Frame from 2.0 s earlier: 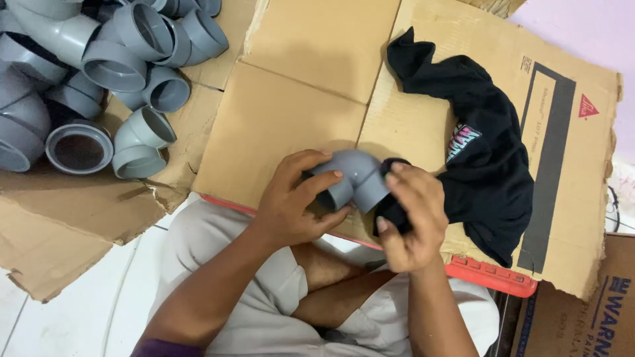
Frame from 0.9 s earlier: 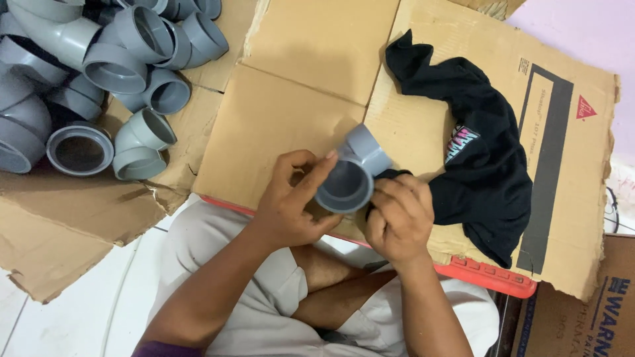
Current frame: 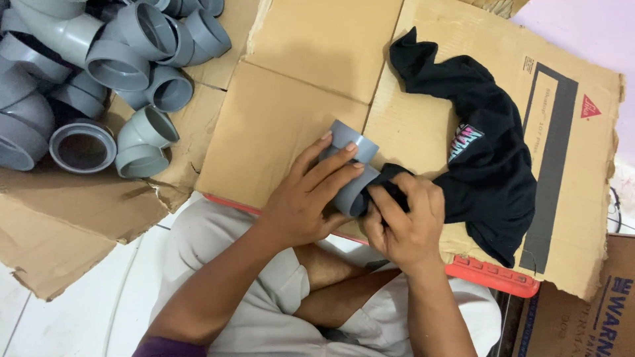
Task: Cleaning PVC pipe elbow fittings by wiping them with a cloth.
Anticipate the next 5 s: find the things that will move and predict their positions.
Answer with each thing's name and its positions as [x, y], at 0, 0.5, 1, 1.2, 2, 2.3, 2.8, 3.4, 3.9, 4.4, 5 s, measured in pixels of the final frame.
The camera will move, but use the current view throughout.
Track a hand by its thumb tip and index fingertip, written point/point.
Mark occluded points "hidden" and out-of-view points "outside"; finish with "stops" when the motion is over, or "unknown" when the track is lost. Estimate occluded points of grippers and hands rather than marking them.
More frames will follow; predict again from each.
left hand: [362, 208]/[362, 165] [357, 205]/[357, 167] [352, 204]/[360, 168] [354, 208]/[360, 173] [344, 198]/[350, 164] [344, 188]/[349, 174] [343, 190]/[347, 161] [350, 196]/[349, 166] [353, 200]/[351, 162] [351, 205]/[348, 163] [352, 198]/[350, 161]
right hand: [380, 198]/[372, 185] [373, 232]/[358, 207] [368, 214]/[358, 190] [362, 221]/[356, 203] [380, 199]/[372, 194] [372, 228]/[369, 204] [365, 226]/[373, 191] [369, 212]/[381, 176] [360, 229]/[368, 201] [356, 230]/[362, 194] [375, 214]/[385, 175]

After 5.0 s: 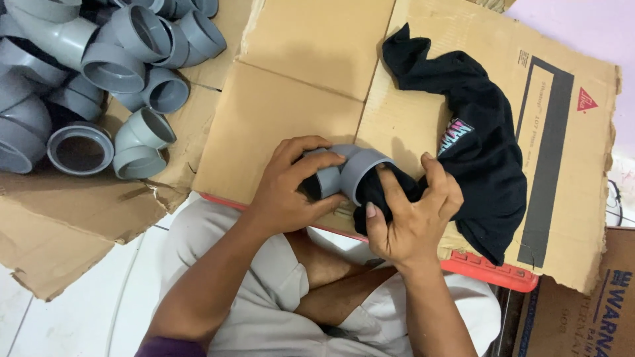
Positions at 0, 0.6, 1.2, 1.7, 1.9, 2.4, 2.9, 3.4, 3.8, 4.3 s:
left hand: [346, 193]/[343, 156] [346, 194]/[338, 146] [337, 183]/[335, 150] [339, 188]/[337, 151] [337, 189]/[336, 149] [335, 195]/[340, 157] [342, 194]/[342, 158] [349, 196]/[348, 165] [347, 194]/[343, 155] [345, 203]/[347, 171]
right hand: [368, 208]/[378, 170] [398, 197]/[412, 188] [362, 208]/[369, 192] [368, 203]/[380, 184] [365, 208]/[361, 199] [354, 216]/[347, 210] [364, 206]/[393, 164] [338, 228]/[358, 187] [377, 198]/[391, 162] [383, 200]/[390, 163]

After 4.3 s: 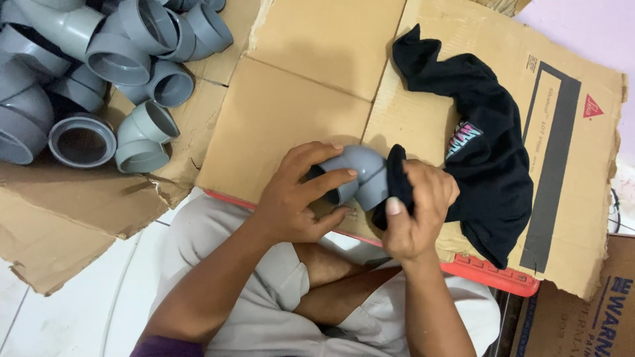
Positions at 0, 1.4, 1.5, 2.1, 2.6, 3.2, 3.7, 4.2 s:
gray PVC elbow fitting: [355, 172] [353, 162] [352, 160] [352, 172] [340, 161] [340, 160] [336, 171] [346, 170]
left hand: [352, 204]/[357, 172] [366, 205]/[342, 151] [363, 208]/[337, 145] [364, 216]/[358, 181] [359, 198]/[362, 166] [360, 198]/[366, 171] [356, 206]/[347, 157] [339, 178]/[331, 169]
right hand: [392, 202]/[399, 165] [377, 202]/[376, 181] [377, 205]/[376, 191] [391, 192]/[386, 180] [403, 206]/[405, 200] [375, 208]/[364, 193] [371, 205]/[360, 204] [363, 197]/[359, 185]

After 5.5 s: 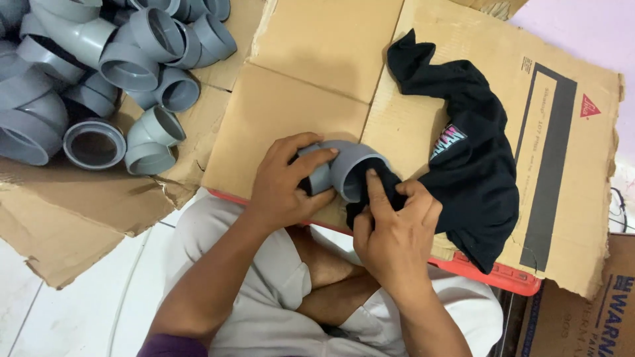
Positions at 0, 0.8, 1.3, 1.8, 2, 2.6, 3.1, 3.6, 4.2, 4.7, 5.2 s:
gray PVC elbow fitting: [343, 166] [342, 168] [335, 158] [335, 156] [334, 157] [337, 157] [337, 157] [338, 168] [343, 163] [342, 168] [349, 175]
left hand: [335, 183]/[335, 150] [332, 185]/[345, 157] [325, 170]/[334, 148] [328, 172]/[330, 148] [329, 174]/[329, 153] [334, 177]/[332, 153] [331, 175]/[329, 153] [336, 185]/[329, 142] [347, 198]/[333, 145] [347, 207]/[338, 155] [347, 199]/[342, 157]
right hand: [374, 207]/[370, 173] [351, 218]/[352, 186] [372, 202]/[363, 181] [350, 212]/[341, 186] [348, 207]/[354, 176] [379, 200]/[403, 181] [365, 199]/[362, 174] [405, 196]/[403, 172] [382, 204]/[382, 204] [381, 190]/[379, 187] [417, 198]/[434, 201]

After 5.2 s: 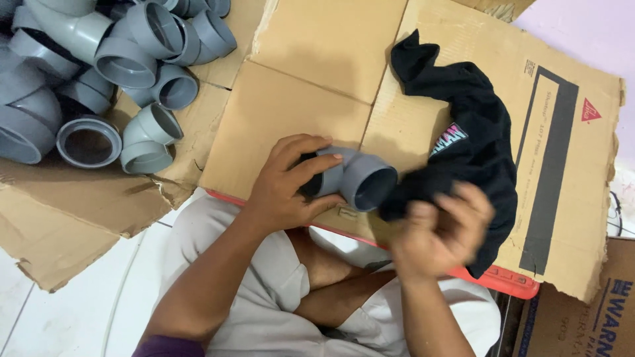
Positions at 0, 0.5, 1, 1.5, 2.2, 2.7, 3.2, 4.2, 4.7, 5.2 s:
gray PVC elbow fitting: [350, 177] [344, 174] [341, 171] [346, 172] [350, 173] [354, 176] [348, 176] [353, 178] [352, 178] [339, 188]
black cloth with printed logo: [466, 150] [465, 152] [458, 152] [446, 154] [444, 155] [442, 154] [446, 156] [434, 152] [425, 153] [428, 154]
left hand: [348, 201]/[344, 159] [346, 197]/[342, 159] [344, 198]/[339, 153] [341, 197]/[340, 160] [340, 200]/[343, 164] [346, 200]/[348, 166] [342, 204]/[334, 149] [332, 194]/[330, 148] [336, 200]/[327, 152] [345, 196]/[324, 132]
right hand: [420, 201]/[436, 204] [381, 207]/[382, 193] [385, 221]/[374, 177] [386, 195]/[394, 190] [397, 199]/[410, 192] [384, 186]/[377, 193] [383, 203]/[376, 192] [382, 197]/[391, 189] [381, 200]/[386, 194] [381, 202]/[374, 202]

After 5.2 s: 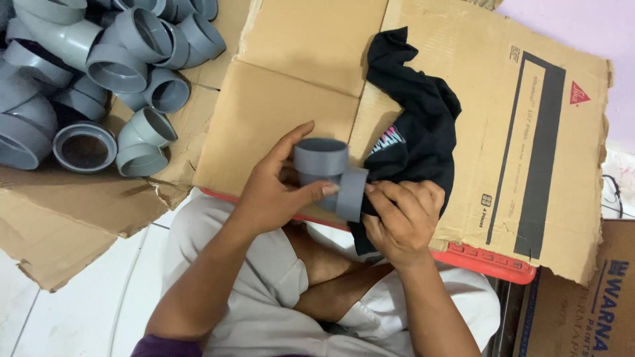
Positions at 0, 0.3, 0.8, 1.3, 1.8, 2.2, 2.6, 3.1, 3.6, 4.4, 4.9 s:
gray PVC elbow fitting: [328, 178] [347, 180] [330, 180] [356, 173] [342, 173] [345, 177] [330, 175] [325, 178] [331, 184] [304, 183] [333, 200]
black cloth with printed logo: [415, 142] [415, 143] [419, 142] [420, 141] [419, 137] [415, 139] [414, 135] [409, 135] [406, 138] [432, 133] [438, 139]
left hand: [335, 186]/[312, 125] [338, 192]/[331, 146] [335, 203]/[309, 130] [350, 206]/[349, 180] [322, 196]/[330, 139] [332, 213]/[332, 146] [319, 172]/[314, 134] [320, 200]/[321, 152] [327, 212]/[333, 144] [297, 216]/[301, 145] [325, 199]/[332, 165]
right hand: [370, 191]/[364, 192] [380, 190]/[387, 192] [374, 190]/[371, 176] [382, 187]/[393, 194] [377, 189]/[388, 190] [377, 190]/[385, 195] [359, 199]/[356, 223] [366, 201]/[363, 214] [376, 189]/[394, 185] [427, 161]/[424, 162] [381, 230]/[386, 177]

